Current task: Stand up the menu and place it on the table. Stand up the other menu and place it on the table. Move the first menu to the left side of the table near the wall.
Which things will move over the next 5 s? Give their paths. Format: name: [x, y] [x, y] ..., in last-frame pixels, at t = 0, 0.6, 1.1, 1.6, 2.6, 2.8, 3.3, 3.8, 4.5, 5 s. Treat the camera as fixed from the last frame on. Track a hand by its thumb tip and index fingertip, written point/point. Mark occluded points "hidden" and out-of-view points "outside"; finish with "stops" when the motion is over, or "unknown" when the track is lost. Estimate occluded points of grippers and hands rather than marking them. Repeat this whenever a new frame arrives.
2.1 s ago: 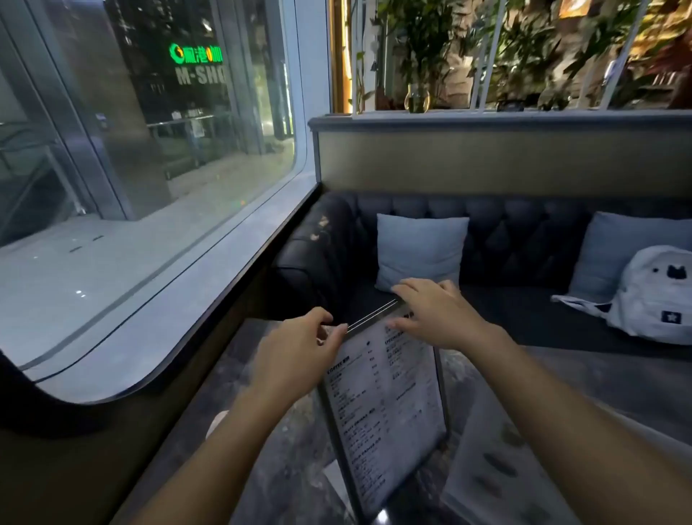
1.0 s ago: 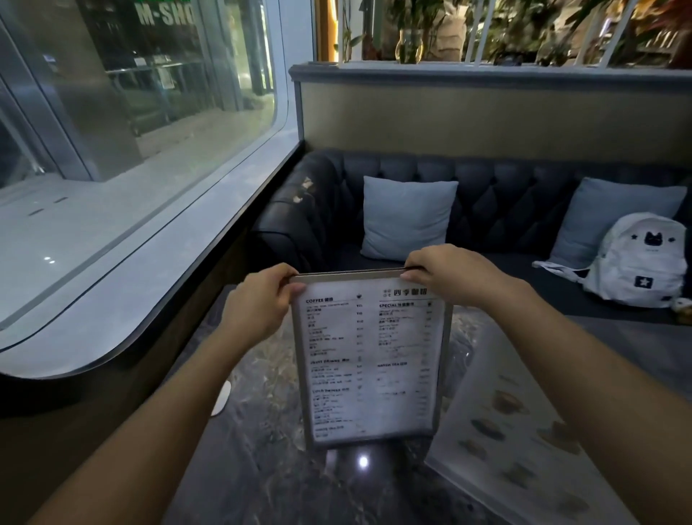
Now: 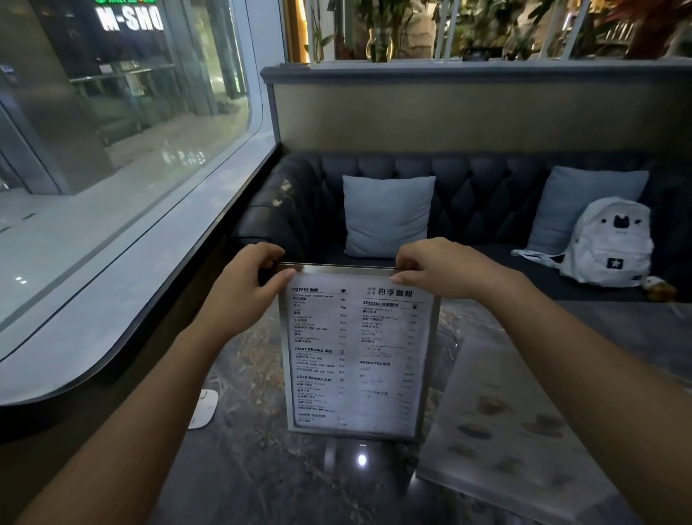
metal-framed text menu stand: [357, 355] [360, 361] [360, 361] [360, 361] [360, 361] [360, 361] [360, 361] [352, 352] [349, 351] [287, 348]
clear acrylic picture menu stand: [514, 417] [514, 417] [515, 424] [517, 421] [522, 426] [530, 432] [526, 437] stops
left hand: [290, 271]/[285, 254] [489, 336]/[484, 314] [494, 342]/[494, 346] [476, 354]/[490, 359] [485, 369]/[493, 370] [494, 375]/[495, 364] [321, 265]/[310, 245] [292, 289]/[291, 280] [281, 304]/[293, 320] [193, 299]/[215, 313]
right hand: [387, 276]/[398, 272] [552, 303]/[547, 288] [672, 394]/[673, 387] [664, 377]/[664, 364] [663, 383]/[660, 361] [688, 375]/[663, 345] [482, 272]/[485, 263] [411, 284]/[415, 273] [413, 285]/[418, 281] [359, 255]/[370, 249]

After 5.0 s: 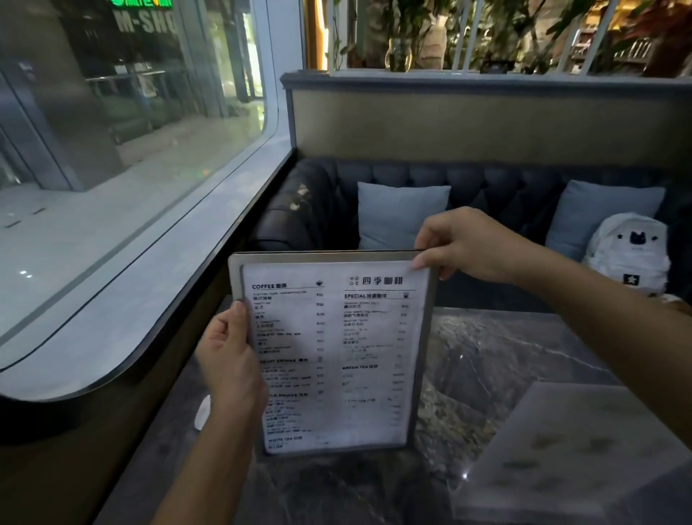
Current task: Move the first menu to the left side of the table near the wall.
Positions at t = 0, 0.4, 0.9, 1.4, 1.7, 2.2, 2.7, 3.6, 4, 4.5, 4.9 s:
metal-framed text menu stand: [334, 355] [241, 417] outside outside outside outside outside outside outside outside outside
left hand: [236, 301]/[257, 316] [105, 342]/[138, 370] outside outside outside outside outside outside outside outside outside
right hand: [405, 264]/[416, 258] [340, 273]/[343, 270] [248, 348]/[250, 349] [141, 442]/[138, 441] [95, 471]/[83, 479] [89, 481]/[86, 474] outside/[151, 515] outside/[159, 522] outside/[149, 518] outside/[187, 522] outside/[157, 519]

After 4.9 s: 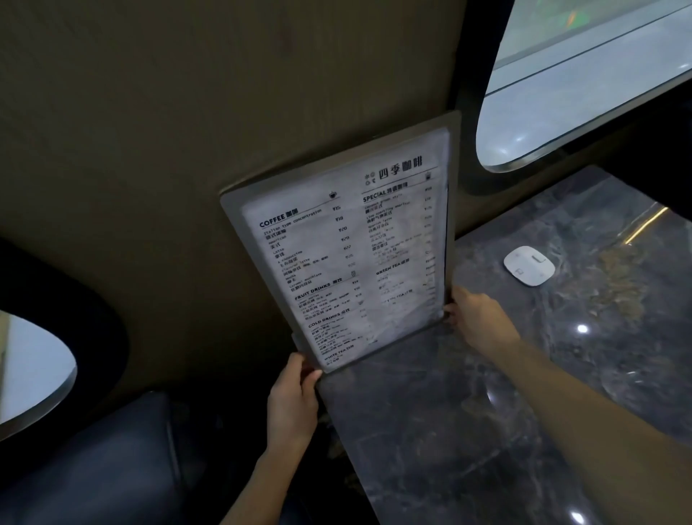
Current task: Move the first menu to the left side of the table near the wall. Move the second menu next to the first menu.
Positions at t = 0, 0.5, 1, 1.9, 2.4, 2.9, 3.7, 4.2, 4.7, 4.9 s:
left hand: [317, 370]/[319, 363] [317, 372]/[320, 367] [348, 382]/[330, 404] outside unknown
right hand: [455, 310]/[452, 299] [449, 305]/[448, 298] [479, 322]/[477, 308] unknown

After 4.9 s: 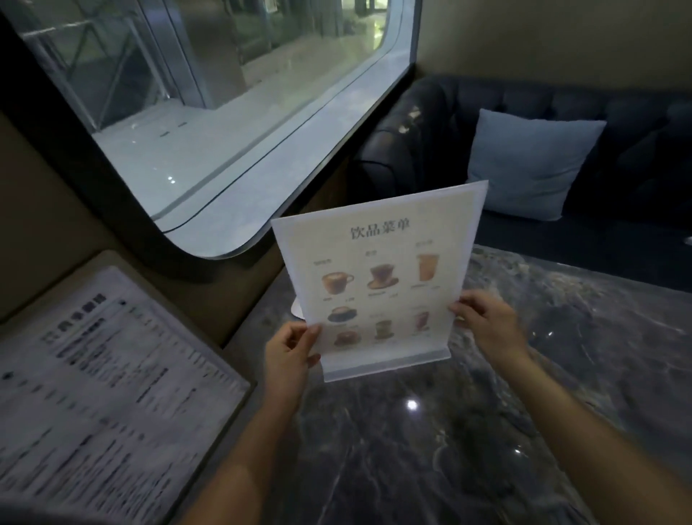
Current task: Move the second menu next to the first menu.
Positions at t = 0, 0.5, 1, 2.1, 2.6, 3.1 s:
clear acrylic picture menu stand: [382, 287] [304, 278] [299, 268] [234, 252] [225, 253] [228, 254]
left hand: [318, 324]/[320, 334] [257, 318]/[263, 324] [212, 275]/[210, 272] [147, 242]/[136, 250] [148, 242]/[137, 247] [153, 245]/[142, 251]
right hand: [449, 304]/[445, 307] [363, 276]/[362, 276] [348, 285]/[354, 284] [284, 255]/[289, 249] [271, 253]/[274, 247] [273, 254]/[276, 247]

